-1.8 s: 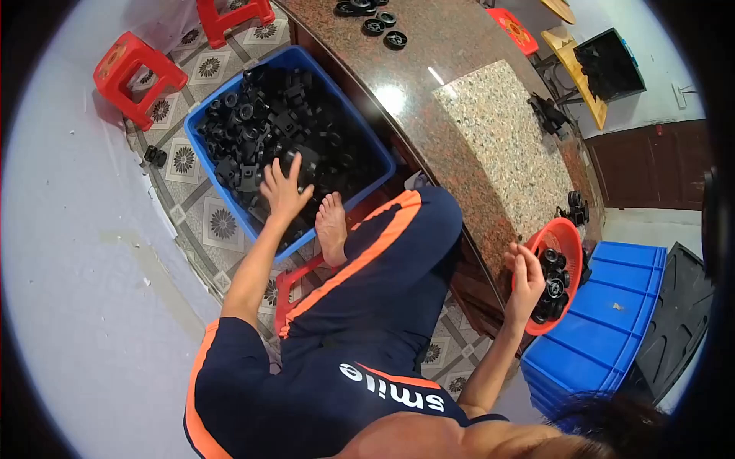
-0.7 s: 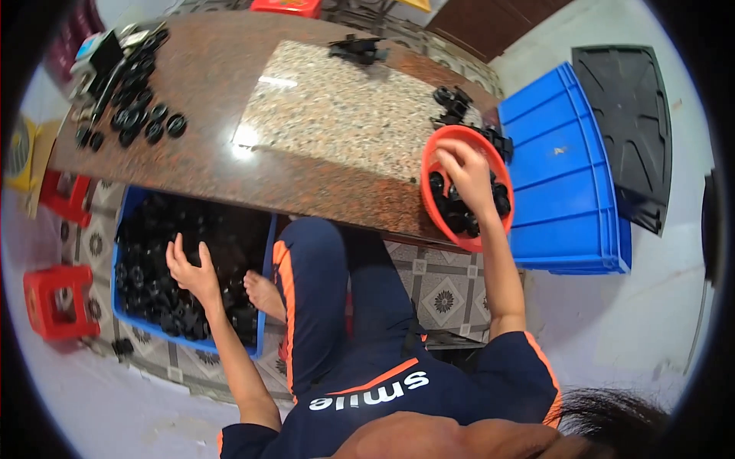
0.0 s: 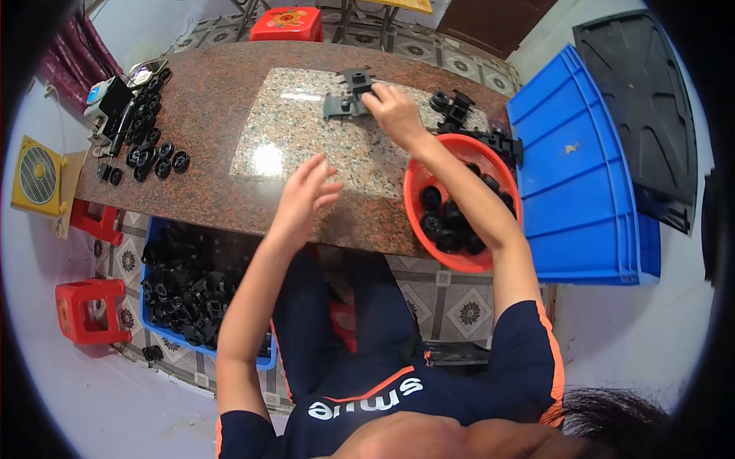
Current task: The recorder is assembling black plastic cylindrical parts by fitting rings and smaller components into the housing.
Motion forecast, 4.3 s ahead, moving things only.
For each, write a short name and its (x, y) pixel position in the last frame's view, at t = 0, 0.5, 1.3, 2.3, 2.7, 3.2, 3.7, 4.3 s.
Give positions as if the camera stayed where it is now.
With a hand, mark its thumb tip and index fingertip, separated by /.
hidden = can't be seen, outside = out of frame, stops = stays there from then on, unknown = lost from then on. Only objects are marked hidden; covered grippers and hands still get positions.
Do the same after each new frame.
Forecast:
black plastic toy chassis: (346, 106) (368, 183) (354, 236) (356, 237) (359, 238) (370, 247) (335, 217) (351, 221)
black plastic toy chassis: (358, 83) (365, 121) stops
black plastic wheel: hidden (454, 177) (378, 216) (382, 219) (382, 222) (377, 235) (337, 186) (354, 184)
black plastic wheel: hidden hidden hidden hidden hidden hidden (475, 196) (373, 237)
left hand: (324, 163)/(326, 158) (374, 149)/(378, 160) (349, 202)/(364, 199) (350, 205)/(365, 195) (358, 206)/(364, 190) (381, 241)/(374, 206) (326, 185)/(348, 210) (347, 183)/(354, 188)
right hand: (372, 106)/(368, 99) (453, 164)/(463, 163) (389, 215)/(386, 197) (390, 220)/(393, 206) (392, 222)/(395, 206) (390, 242)/(378, 198) (466, 211)/(475, 181) (385, 233)/(380, 216)

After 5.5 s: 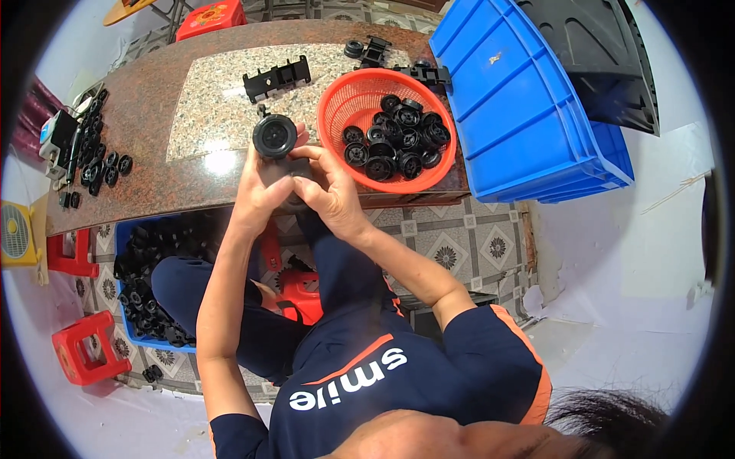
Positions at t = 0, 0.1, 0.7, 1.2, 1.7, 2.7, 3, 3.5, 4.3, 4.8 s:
black plastic toy chassis: (279, 166) (281, 165) (268, 152) (285, 173) (289, 183) (290, 176) (275, 164) (271, 164) (279, 148) (130, 225)
black plastic wheel: (274, 135) (275, 130) (242, 153) (255, 157) (262, 165) hidden hidden (245, 154) (260, 133) hidden
black plastic wheel: (299, 181) (292, 176) (279, 186) (268, 205) (276, 216) hidden hidden hidden hidden hidden
black plastic wheel: hidden hidden hidden (363, 117) (301, 159) (285, 145) (260, 134) (265, 136) (278, 116) (123, 210)
black plastic wheel: hidden hidden hidden hidden hidden hidden (360, 113) (291, 175) (293, 165) (160, 224)
left hand: (294, 175)/(286, 122) (290, 190)/(288, 121) (282, 149)/(283, 134) (274, 149)/(290, 145) (282, 155)/(289, 152) (279, 147)/(273, 135) (254, 136)/(244, 136) (259, 138)/(241, 138) (297, 161)/(248, 125) (172, 230)/(97, 225)
right hand: (293, 182)/(290, 152) (294, 177)/(291, 145) (309, 176)/(311, 128) (376, 115)/(379, 99) (313, 153)/(307, 139) (336, 114)/(342, 97) (361, 110)/(363, 101) (295, 169)/(290, 159) (299, 154)/(293, 135) (316, 139)/(305, 114)

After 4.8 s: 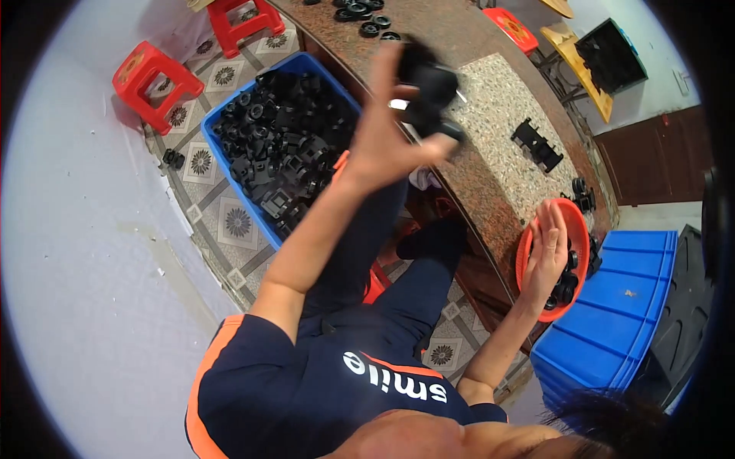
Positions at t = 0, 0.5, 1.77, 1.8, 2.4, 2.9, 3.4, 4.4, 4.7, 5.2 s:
black plastic toy chassis: (536, 145) (536, 145) (468, 196) (469, 197) (474, 202) (477, 215) (472, 181) (482, 184) (487, 180) (489, 178)
black plastic wheel: hidden hidden (553, 224) (556, 222) (527, 212) (518, 228) (519, 170) (529, 178) (535, 174) (540, 183)
left hand: (444, 149)/(395, 51) (300, 162)/(272, 139) (512, 222)/(508, 186) (513, 223)/(509, 186) (519, 230)/(517, 192) (522, 238)/(526, 201) (523, 165)/(515, 173) (529, 201)/(522, 178) (532, 213)/(533, 178) (532, 218)/(541, 145)
right hand: (556, 232)/(555, 205) (552, 196)/(552, 187) (551, 222)/(559, 220) (553, 222)/(560, 218) (531, 215)/(537, 210) (539, 229)/(540, 200) (527, 226)/(538, 226) (520, 221)/(522, 208) (534, 223)/(535, 200) (526, 235)/(545, 197)

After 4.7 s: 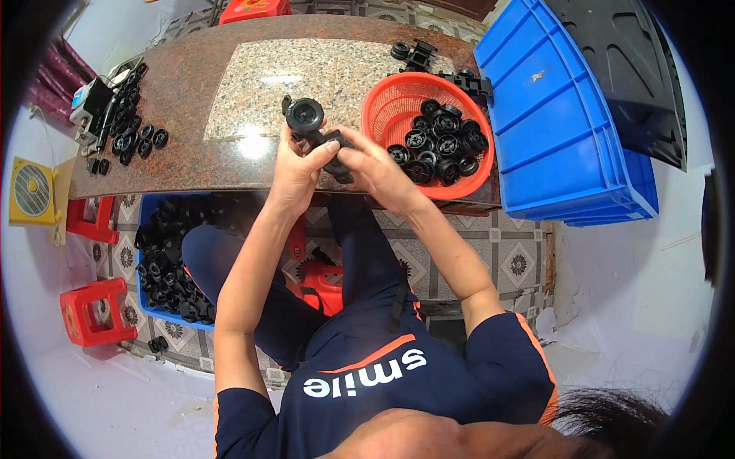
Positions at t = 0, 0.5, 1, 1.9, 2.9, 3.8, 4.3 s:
black plastic toy chassis: (318, 141) (321, 141) (336, 173) (337, 179) (339, 183) (328, 171) (304, 165)
black plastic wheel: (304, 115) (299, 124) (343, 168) hidden hidden hidden hidden
black plastic wheel: (336, 155) (333, 163) (341, 213) hidden hidden hidden hidden
black plastic wheel: hidden hidden hidden (353, 156) (350, 163) (313, 141) (301, 133)
left hand: (334, 145)/(313, 116) (317, 160)/(276, 95) (328, 169)/(340, 130) (361, 182)/(331, 129) (358, 175)/(343, 133) (315, 139)/(297, 122) (306, 130)/(282, 118)
right hand: (341, 151)/(341, 124) (332, 176)/(329, 120) (399, 158)/(387, 133) (359, 155)/(358, 166) (360, 167)/(360, 164) (388, 130)/(408, 121) (361, 145)/(355, 131)

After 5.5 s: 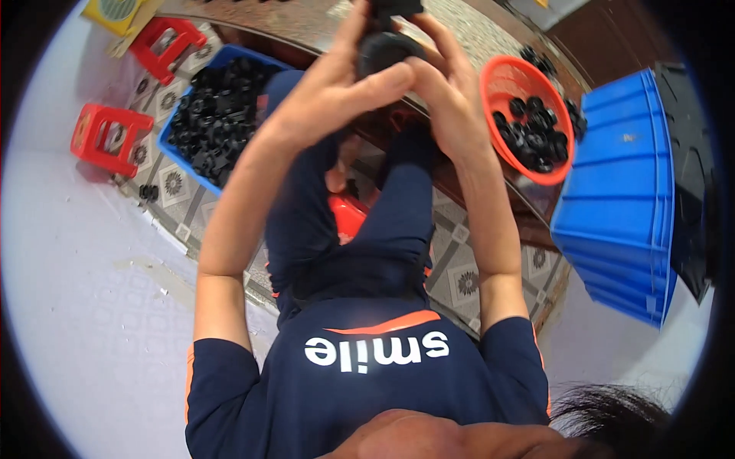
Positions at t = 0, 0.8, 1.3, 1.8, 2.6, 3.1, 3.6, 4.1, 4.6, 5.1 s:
black plastic toy chassis: (388, 23) (215, 148) (263, 122) hidden hidden hidden hidden hidden hidden hidden
black plastic toy chassis: hidden hidden (364, 192) (364, 192) (359, 192) (465, 228) (453, 166) (435, 87) (439, 128) (448, 147)
black plastic wheel: hidden hidden hidden hidden hidden hidden hidden (535, 94) (461, 128) (465, 141)
left hand: (417, 74)/outside (230, 152)/(213, 150) (357, 129)/(360, 104) (375, 186)/(366, 182) (373, 186)/(372, 177) (463, 213)/(462, 210) (462, 169)/(455, 141) (448, 104)/(431, 66) (460, 136)/(441, 92) (464, 157)/(445, 102)
right hand: (408, 64)/(412, 14) (436, 226)/(442, 217) (490, 272)/(496, 267) (462, 269)/(464, 269) (481, 273)/(485, 275) (459, 242)/(469, 235) (531, 153)/(538, 147) (536, 99)/(542, 90) (469, 134)/(471, 118) (474, 149)/(480, 130)

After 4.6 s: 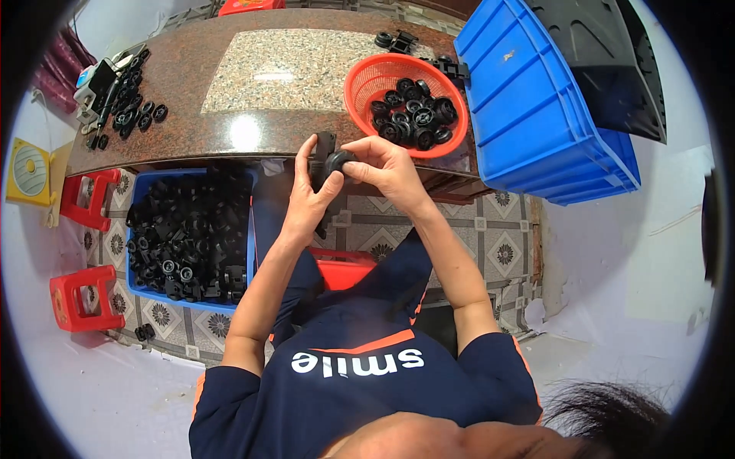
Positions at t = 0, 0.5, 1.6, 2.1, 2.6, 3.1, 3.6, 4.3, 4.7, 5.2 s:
black plastic toy chassis: (323, 178) (336, 191) (333, 171) (329, 168) (329, 167) (331, 164) (312, 148) (308, 132) (322, 146) (328, 143)
black plastic wheel: (341, 164) (348, 175) (337, 160) (352, 163) (346, 164) (341, 171) (301, 120) (309, 117) (312, 118) (322, 129)
black plastic wheel: hidden hidden hidden hidden hidden hidden (386, 100) (332, 148) (332, 156) (340, 174)
left hand: (343, 173)/(314, 139) (353, 190)/(320, 147) (347, 180)/(324, 143) (350, 182)/(312, 140) (348, 184)/(313, 138) (343, 181)/(325, 138) (297, 126)/(312, 133) (324, 142)/(306, 122) (333, 154)/(312, 118) (320, 171)/(287, 115)
right hand: (350, 165)/(346, 150) (358, 178)/(355, 158) (343, 165)/(343, 135) (364, 160)/(362, 141) (356, 163)/(355, 145) (346, 170)/(335, 139) (383, 102)/(384, 94) (335, 154)/(335, 145) (336, 149)/(323, 132) (342, 171)/(331, 139)

